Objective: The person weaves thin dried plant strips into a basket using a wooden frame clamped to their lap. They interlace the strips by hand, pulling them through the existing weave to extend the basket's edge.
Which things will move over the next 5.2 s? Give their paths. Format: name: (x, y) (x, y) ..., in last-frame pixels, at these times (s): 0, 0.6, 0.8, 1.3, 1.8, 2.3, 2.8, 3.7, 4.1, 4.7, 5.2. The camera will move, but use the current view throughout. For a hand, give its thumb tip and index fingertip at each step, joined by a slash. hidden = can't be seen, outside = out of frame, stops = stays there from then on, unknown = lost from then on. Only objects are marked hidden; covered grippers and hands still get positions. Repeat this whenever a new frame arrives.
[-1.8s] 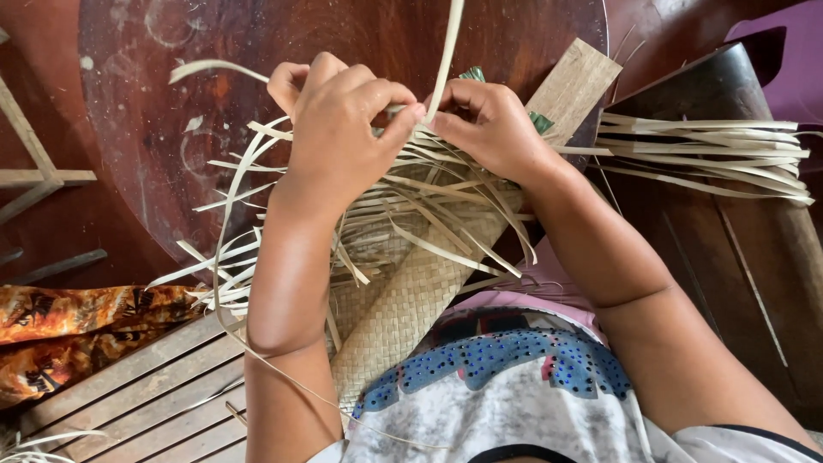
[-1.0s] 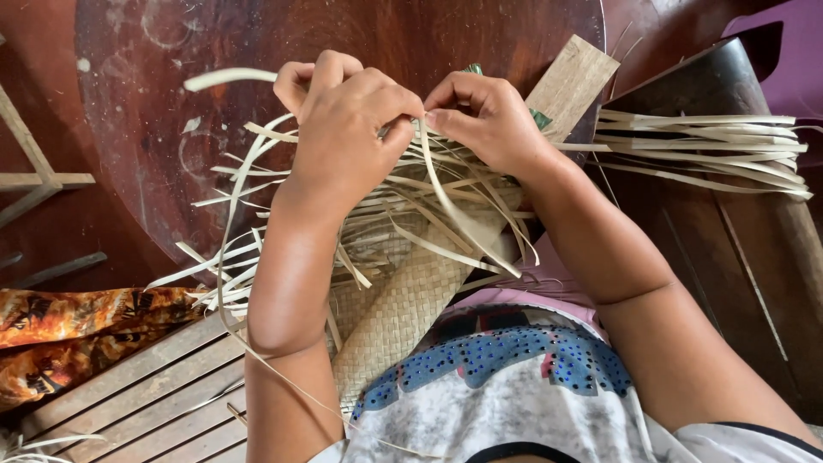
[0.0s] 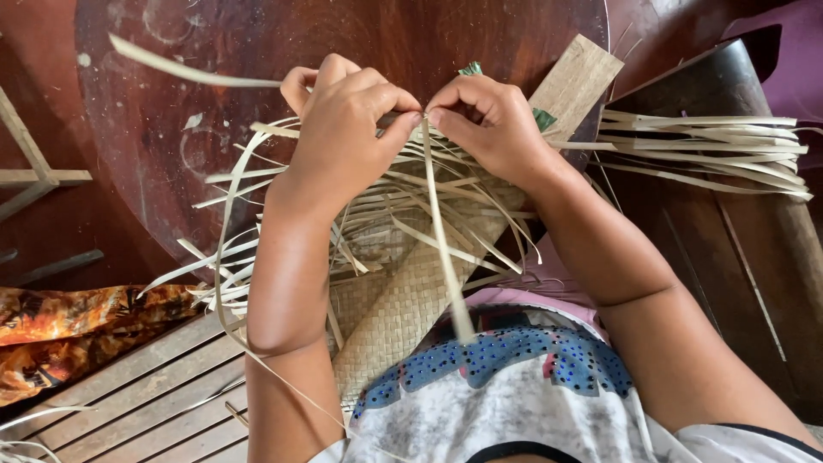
woven basket panel in wooden clamp frame: (418, 251) (414, 250) (414, 250) (414, 250) (411, 252) (412, 246) (394, 244) (304, 138) (327, 164) (343, 224) (363, 228)
thin dried plant strip: (438, 231) (462, 52) (447, 47) (421, 58) (403, 60) (406, 49) (406, 57) (435, 97) (449, 117) (442, 184) (458, 202)
left hand: (417, 113)/(417, 117) (417, 122)/(420, 123) (415, 119)/(420, 119) (415, 120)/(414, 128) (415, 119)/(416, 123) (364, 79)/(373, 63) (452, 318)/(449, 233) (351, 180)/(444, 133) (405, 197)/(393, 191) (433, 356)/(425, 349) (509, 310)/(517, 293)
right hand: (430, 112)/(429, 119) (429, 109)/(436, 109) (425, 97)/(433, 98) (438, 91)/(447, 100) (423, 111)/(431, 116) (431, 107)/(430, 107) (435, 105)/(436, 102) (571, 111)/(571, 111) (519, 223)/(516, 206) (506, 270)/(497, 265) (514, 292)/(505, 277)

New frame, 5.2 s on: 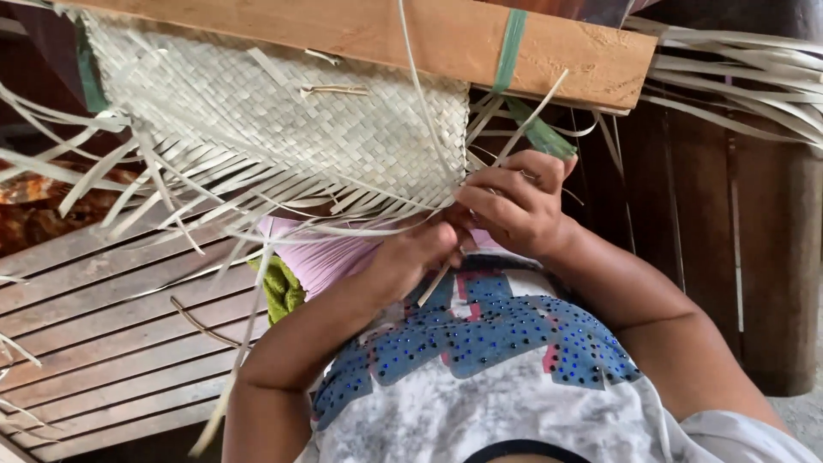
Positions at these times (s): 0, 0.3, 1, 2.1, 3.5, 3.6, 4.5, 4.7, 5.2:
woven basket panel in wooden clamp frame: (302, 103) (301, 105) (317, 114) (306, 146) (303, 143) stops
thin dried plant strip: (419, 90) (416, 91) (461, 111) (582, 207) (468, 230) (467, 229) (470, 230) (470, 231) hidden
left hand: (457, 234)/(472, 221) (455, 210)/(464, 214) (449, 183)/(467, 182) (468, 212)/(467, 231) (453, 213)/(473, 230) (461, 212)/(472, 232) (471, 225)/(474, 225) (471, 221)/(473, 232) (472, 213)/(472, 230)
right hand: (464, 210)/(458, 193) (461, 217)/(455, 194) (453, 195)/(452, 190) (464, 234)/(458, 229) (476, 220)/(464, 210) (474, 218)/(464, 211) (485, 218)/(475, 217) (483, 221)/(474, 219) (469, 224)/(462, 224)

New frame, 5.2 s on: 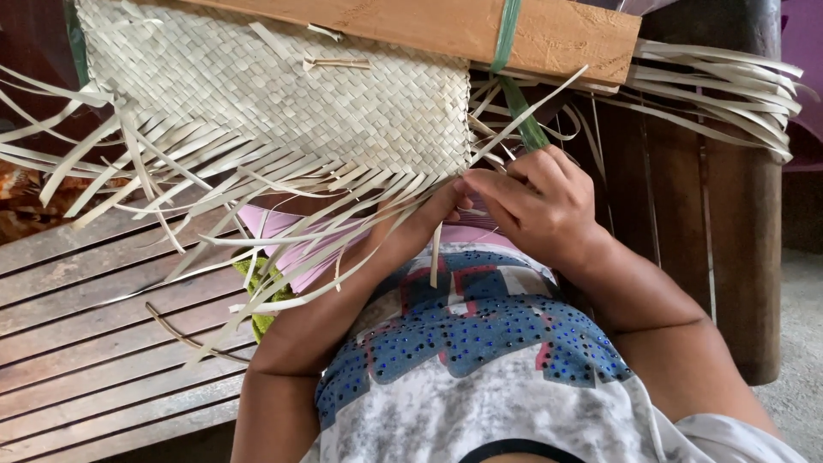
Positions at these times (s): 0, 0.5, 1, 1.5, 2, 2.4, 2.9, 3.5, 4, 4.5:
left hand: (480, 176)/(477, 202) (474, 179)/(477, 201) (470, 182)/(476, 202) (475, 179)/(478, 197) (476, 181)/(480, 196) (472, 182)/(477, 198) (466, 177)/(475, 203) (465, 175)/(473, 203) (460, 183)/(468, 202) (452, 191)/(463, 211)
right hand: (482, 177)/(473, 178) (475, 179)/(472, 179) (479, 179)/(478, 179) (475, 177)/(472, 175) (470, 170)/(470, 170) (469, 169)/(469, 168) (469, 170)/(473, 171) (457, 171)/(461, 170) (465, 168)/(465, 169) (444, 155)/(471, 163)

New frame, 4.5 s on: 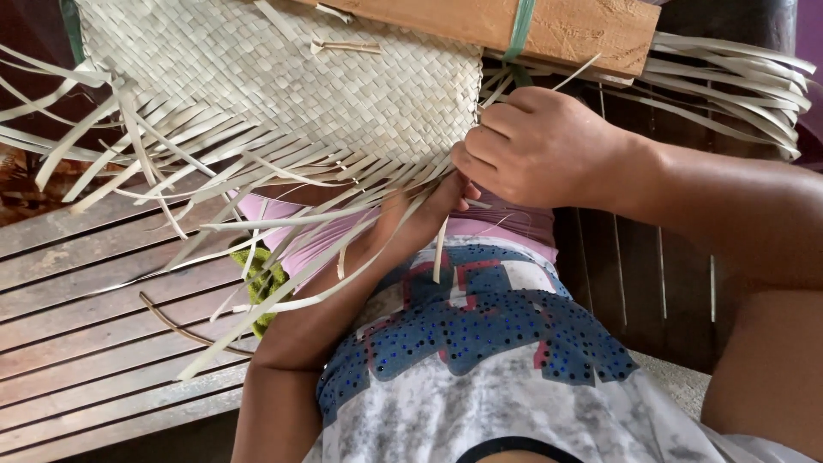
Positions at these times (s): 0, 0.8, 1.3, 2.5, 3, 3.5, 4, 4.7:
left hand: (462, 177)/(472, 198) (467, 172)/(477, 189) (465, 171)/(475, 193) (464, 172)/(471, 194) (463, 177)/(466, 193) (464, 161)/(465, 198) (478, 169)/(486, 193) (472, 167)/(482, 190)
right hand: (457, 140)/(484, 149) (491, 143)/(479, 145) (486, 146)/(482, 159) (459, 149)/(479, 156) (461, 136)/(475, 149) (478, 146)/(475, 148) (489, 163)/(483, 163) (475, 161)/(482, 160)

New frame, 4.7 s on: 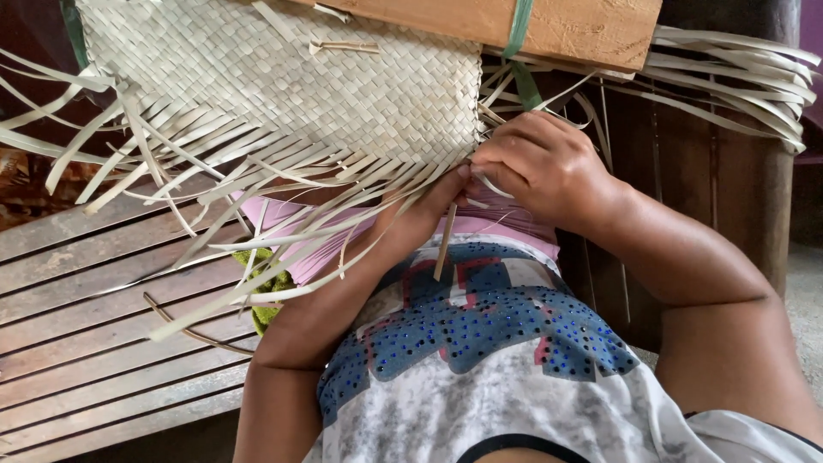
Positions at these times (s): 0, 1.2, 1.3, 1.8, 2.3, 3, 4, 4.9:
thin dried plant strip: (492, 186) (507, 200) (503, 197) (488, 183) (416, 91) (413, 105) (407, 108) (437, 96)
left hand: (471, 164)/(481, 186) (464, 170)/(476, 188) (463, 169)/(474, 184) (464, 170)/(478, 187) (464, 173)/(480, 194) (461, 168)/(481, 187) (474, 169)/(485, 192) (493, 174)/(486, 179)
right hand: (473, 158)/(480, 157) (478, 139)/(460, 137) (464, 140)/(456, 141) (441, 110)/(453, 102) (435, 19)/(485, 60) (445, 123)/(463, 122) (488, 178)/(496, 169) (488, 173)/(484, 171)

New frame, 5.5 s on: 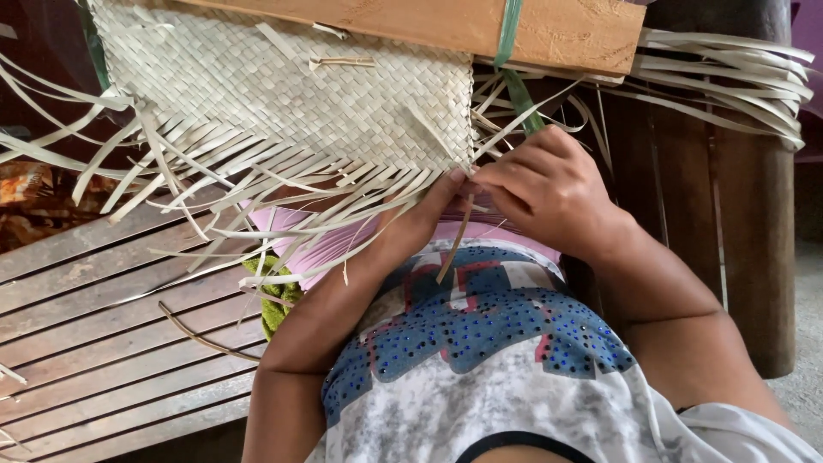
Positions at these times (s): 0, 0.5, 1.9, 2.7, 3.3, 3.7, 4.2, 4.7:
left hand: (490, 173)/(471, 175) (487, 178)/(485, 182) (455, 174)/(444, 169) (454, 177)/(441, 169) (453, 195)/(447, 188) (440, 219)/(433, 200) (448, 217)/(440, 197) (449, 227)/(438, 203)
right hand: (482, 188)/(478, 181) (539, 252)/(535, 265) (485, 146)/(482, 144) (476, 133)/(479, 148) (480, 168)/(478, 164) (472, 165)/(474, 159) (467, 168)/(472, 163) (467, 171)/(471, 162)

